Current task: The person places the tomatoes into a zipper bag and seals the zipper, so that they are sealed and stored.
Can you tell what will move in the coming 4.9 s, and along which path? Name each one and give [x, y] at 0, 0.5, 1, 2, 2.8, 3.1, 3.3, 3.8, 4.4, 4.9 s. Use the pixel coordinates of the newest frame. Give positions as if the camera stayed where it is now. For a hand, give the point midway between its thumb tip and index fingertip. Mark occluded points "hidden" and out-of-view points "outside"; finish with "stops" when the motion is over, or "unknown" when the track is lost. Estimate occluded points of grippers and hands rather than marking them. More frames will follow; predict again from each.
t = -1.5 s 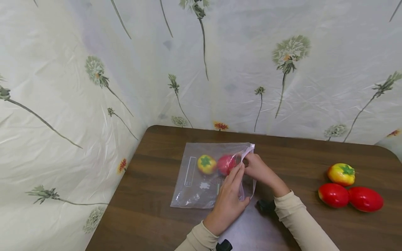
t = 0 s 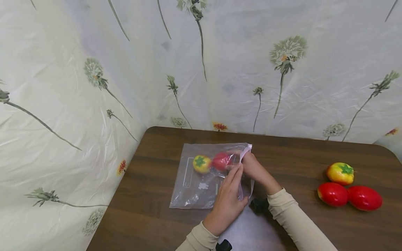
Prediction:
right hand: [234, 159] [235, 159] [242, 160] [254, 167] [282, 172] [293, 174] [298, 175] [315, 177] [335, 181] [335, 185]

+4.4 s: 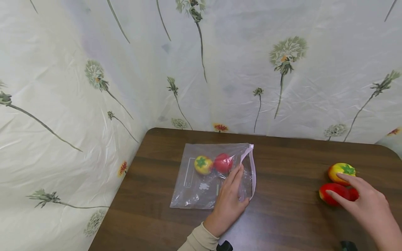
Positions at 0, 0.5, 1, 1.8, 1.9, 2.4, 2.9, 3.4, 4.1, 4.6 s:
red tomato: [334, 193] [334, 193] [333, 193] [333, 192] [333, 192] [333, 192] [330, 192] [322, 189] [304, 188] [296, 188]
right hand: [337, 182] [337, 186] [336, 188] [334, 189] [334, 189] [334, 189] [331, 189] [324, 189] [309, 187] [301, 186]

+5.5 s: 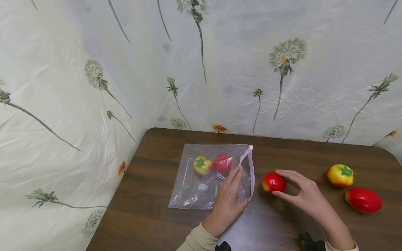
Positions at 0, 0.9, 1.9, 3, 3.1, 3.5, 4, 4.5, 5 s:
red tomato: [274, 183] [254, 174] [243, 168] [235, 166] [234, 166] [233, 166] [229, 168] [224, 167] [220, 168]
right hand: [278, 181] [260, 172] [250, 166] [245, 167] [246, 167] [246, 167] [244, 164] [239, 163] [234, 165]

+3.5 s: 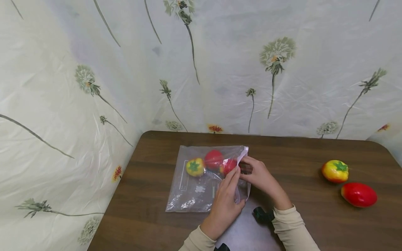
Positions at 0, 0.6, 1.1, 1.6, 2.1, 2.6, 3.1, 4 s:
red tomato: [229, 167] [225, 169] [220, 168] [216, 169] stops
right hand: [242, 166] [240, 164] [235, 163] [231, 165] [230, 164] [239, 165] [246, 166] [274, 166]

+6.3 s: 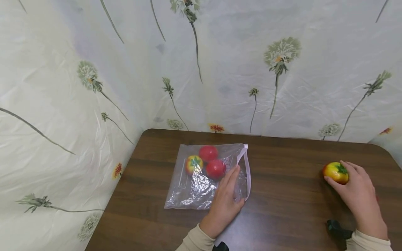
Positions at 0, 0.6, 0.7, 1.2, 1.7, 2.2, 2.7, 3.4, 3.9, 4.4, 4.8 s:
yellow-red tomato with green stem: [336, 173] [336, 173] [336, 173] [335, 174] [332, 173] [329, 172] [319, 170] [304, 170] [296, 170] [286, 169] [279, 169]
right hand: [337, 166] [335, 168] [335, 168] [336, 170] [333, 170] [331, 168] [321, 168] [309, 167] [302, 167] [292, 167] [284, 167]

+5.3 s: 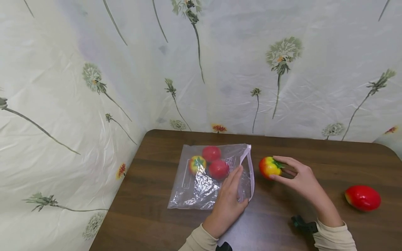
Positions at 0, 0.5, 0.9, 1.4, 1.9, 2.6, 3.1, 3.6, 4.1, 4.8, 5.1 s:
yellow-red tomato with green stem: [271, 167] [259, 164] [256, 163] [249, 163] [248, 163] [245, 169] [236, 168] [233, 167] [228, 160] stops
right hand: [277, 165] [266, 162] [262, 161] [255, 161] [255, 162] [253, 169] [251, 172] [250, 172] stops

